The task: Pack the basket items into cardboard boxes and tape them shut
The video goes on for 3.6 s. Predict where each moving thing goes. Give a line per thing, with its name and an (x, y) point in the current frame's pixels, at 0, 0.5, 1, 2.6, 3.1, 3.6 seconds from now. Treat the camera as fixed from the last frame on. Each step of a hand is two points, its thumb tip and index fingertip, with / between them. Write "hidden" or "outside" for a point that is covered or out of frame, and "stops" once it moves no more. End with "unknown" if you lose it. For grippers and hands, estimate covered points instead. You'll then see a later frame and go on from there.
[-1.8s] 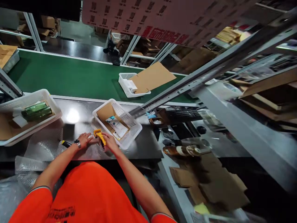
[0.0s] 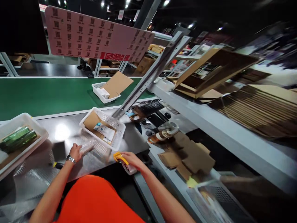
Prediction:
yellow tape dispenser: (123, 162) (131, 138) stops
bubble-wrapped tube-shaped item: (87, 148) (135, 134) (144, 111) stops
small brown cardboard box: (95, 124) (95, 124) (96, 127) (125, 131) (90, 147) (95, 143)
white perforated plastic basket: (103, 128) (104, 131) (103, 133) (111, 123) stops
left hand: (81, 153)/(82, 147) (82, 153)/(82, 145) (95, 147)/(88, 140) unknown
right hand: (119, 153)/(119, 155) (120, 131)/(117, 129) (111, 132)/(111, 132) (143, 143)/(141, 142) unknown

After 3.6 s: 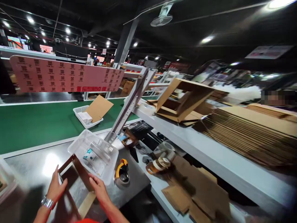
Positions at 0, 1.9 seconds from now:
small brown cardboard box: (77, 186) (73, 194)
left hand: (65, 176)/(59, 163) (60, 184)/(55, 182)
right hand: (88, 179)/(86, 174) (89, 191)/(85, 189)

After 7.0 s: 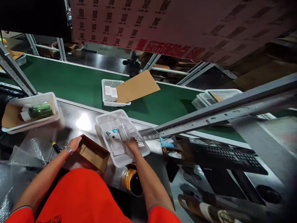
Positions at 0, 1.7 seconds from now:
bubble-wrapped tube-shaped item: (126, 136) (94, 155)
white and teal packet: (116, 142) (125, 132)
right hand: (125, 141)/(126, 136) (119, 139)/(122, 130)

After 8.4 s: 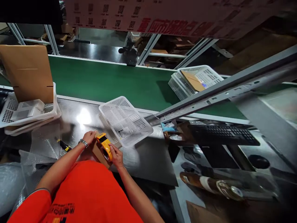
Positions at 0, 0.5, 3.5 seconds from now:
yellow tape dispenser: (105, 147) (101, 145) (105, 161)
small brown cardboard box: (98, 152) (96, 150) (97, 143)
left hand: (96, 131)/(95, 137) (94, 130)/(89, 135) (95, 131)/(93, 129)
right hand: (110, 146)/(106, 146) (101, 153)/(101, 144) (105, 170)/(105, 161)

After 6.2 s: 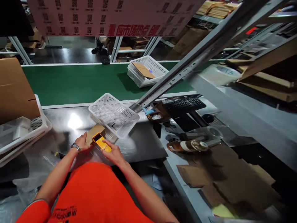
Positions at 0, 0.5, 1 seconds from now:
yellow tape dispenser: hidden (94, 138) (109, 153)
small brown cardboard box: (95, 135) (96, 140) (97, 141)
left hand: (92, 147)/(88, 135) (93, 154)/(87, 137) (93, 152)/(87, 136)

